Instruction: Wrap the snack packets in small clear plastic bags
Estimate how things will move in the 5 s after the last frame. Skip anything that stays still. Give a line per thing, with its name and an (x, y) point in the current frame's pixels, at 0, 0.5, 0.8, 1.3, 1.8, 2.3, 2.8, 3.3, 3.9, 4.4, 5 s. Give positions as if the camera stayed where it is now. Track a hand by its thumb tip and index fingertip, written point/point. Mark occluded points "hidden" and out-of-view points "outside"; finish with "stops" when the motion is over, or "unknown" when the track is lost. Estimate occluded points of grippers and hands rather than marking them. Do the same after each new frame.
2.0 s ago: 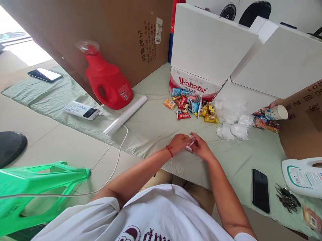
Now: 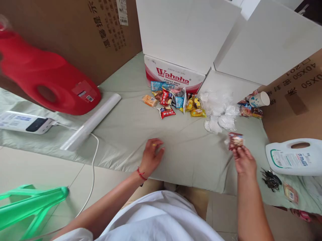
red snack packet in clear wrap: (235, 141) (241, 132) (244, 127) (249, 118) stops
clear plastic sheet: (214, 125) (214, 125) (214, 125) (216, 123) (180, 131) (178, 128) (178, 132) (176, 134) (179, 140) (180, 141) (181, 143)
left hand: (162, 148)/(163, 144) (143, 149)/(146, 147) (143, 149)/(146, 146) (151, 146)/(152, 144) (175, 133)/(173, 136) (167, 128)/(164, 131) (174, 130)/(171, 131) (167, 126)/(164, 130) (177, 140)/(173, 139) (170, 137)/(165, 140) (167, 135)/(164, 140)

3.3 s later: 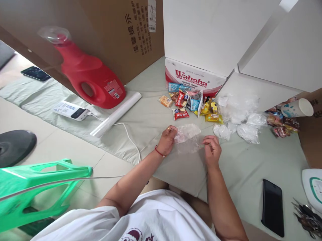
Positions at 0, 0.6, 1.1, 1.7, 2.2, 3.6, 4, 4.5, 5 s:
clear plastic sheet: (188, 137) (191, 144) (192, 146) (192, 148) (194, 156) (196, 158) (198, 161) (189, 155) (193, 134)
left hand: (179, 128)/(176, 132) (188, 144)/(184, 142) (181, 140)/(175, 142) (178, 137)/(175, 142) (181, 158)/(183, 159) (192, 145)/(189, 145) (195, 152)/(192, 150) (170, 126)/(168, 128) (173, 116)/(174, 115)
right hand: (206, 143)/(201, 143) (201, 140)/(200, 140) (217, 136)/(220, 138) (195, 159)/(194, 164) (203, 147)/(202, 148) (197, 154)/(199, 150) (208, 154)/(199, 146) (201, 152)/(199, 152) (216, 128)/(214, 122)

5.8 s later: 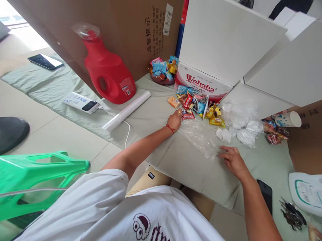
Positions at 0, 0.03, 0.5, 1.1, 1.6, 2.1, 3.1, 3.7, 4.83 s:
clear plastic sheet: (199, 139) (199, 139) (195, 138) (192, 141) (194, 146) stops
translucent pink plastic bowl: (163, 77) (163, 77) (163, 77) (163, 77) (163, 77) (163, 77) (163, 77) (163, 76) (204, 98)
bunch of assorted snack packets: (164, 68) (164, 68) (164, 68) (164, 68) (164, 68) (164, 68) (164, 68) (163, 66) (203, 86)
left hand: (181, 114)/(182, 113) (181, 114)/(182, 113) (180, 113)/(181, 112) (178, 113)/(178, 106) (189, 131)/(189, 126) (190, 133)/(190, 125) (189, 128)/(192, 122) (162, 82)/(162, 75) (182, 105)/(174, 101)
right hand: (228, 154)/(221, 154) (230, 153)/(223, 153) (200, 136)/(200, 135) (172, 152)/(172, 151) (170, 163)/(166, 163) (209, 136)/(210, 140) (203, 150)/(201, 144) (174, 145)/(171, 140) (178, 145)/(172, 142)

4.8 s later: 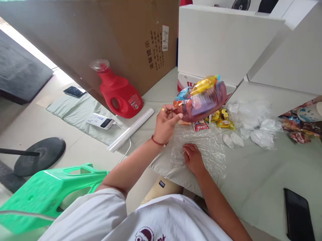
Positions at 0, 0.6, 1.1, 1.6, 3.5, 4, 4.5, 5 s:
translucent pink plastic bowl: (202, 104) (205, 111) (235, 130) (213, 142) (299, 138) (305, 143) stops
bunch of assorted snack packets: (200, 93) (193, 108) (197, 110) stops
dark red-brown snack packet: hidden hidden hidden hidden (180, 144) (180, 144) (189, 144) (218, 136)
left hand: (182, 114)/(175, 110) (191, 107)/(187, 116) (212, 138)/(206, 132) (194, 162)/(199, 155) (182, 169)/(188, 159) (172, 159)/(175, 152) (174, 162)/(177, 151) (170, 162)/(172, 148)
right hand: (186, 152)/(180, 149) (186, 152)/(180, 149) (195, 147)/(190, 143) (221, 141)/(216, 138) (301, 138)/(289, 134) (213, 165)/(209, 161) (193, 152)/(189, 141) (211, 133)/(212, 131)

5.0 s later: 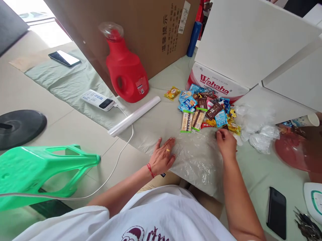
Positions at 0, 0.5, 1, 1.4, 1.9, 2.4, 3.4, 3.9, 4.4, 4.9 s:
clear plastic sheet: (194, 157) (194, 157) (194, 157) (194, 157) (194, 157) (194, 157) (194, 157) (194, 157) (194, 157) (200, 161)
dark red-brown snack packet: (223, 135) (229, 147) stops
green-edged wafer packet: (199, 119) (206, 118) (190, 121) (208, 121) (191, 117) (213, 142) (196, 147) (197, 147) (199, 152) (199, 152)
green-edged wafer packet: (187, 121) (187, 121) (187, 121) (187, 121) (188, 119) (212, 143) (195, 149) (195, 149) hidden hidden
right hand: (218, 131)/(217, 130) (206, 122)/(207, 121) (184, 122)/(197, 119) (203, 127)/(209, 123) (183, 124)/(195, 118) (210, 151)/(212, 135) (199, 155)/(201, 143) (197, 155)/(199, 144) (203, 184)/(202, 176) (205, 170)/(202, 165)

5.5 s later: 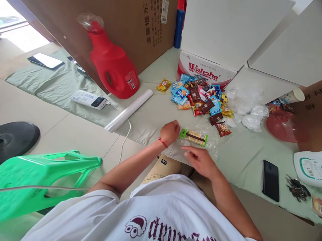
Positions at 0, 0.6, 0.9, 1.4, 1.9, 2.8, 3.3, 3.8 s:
clear plastic sheet: (196, 143) (192, 142) (192, 142) (192, 143) (192, 143) (192, 136) stops
left hand: (178, 127)/(179, 128) (175, 123)/(175, 125) (174, 122)/(174, 125) (170, 120)/(165, 110) (169, 137)/(178, 133) (186, 156)/(192, 147) (173, 130)/(173, 136) (172, 147)/(179, 136)
right hand: (187, 152)/(181, 146) (193, 141)/(191, 130) (195, 141)/(191, 131) (198, 140)/(193, 128) (211, 154)/(205, 149) (205, 132)/(203, 133) (206, 130)/(205, 133) (205, 129)/(203, 130)

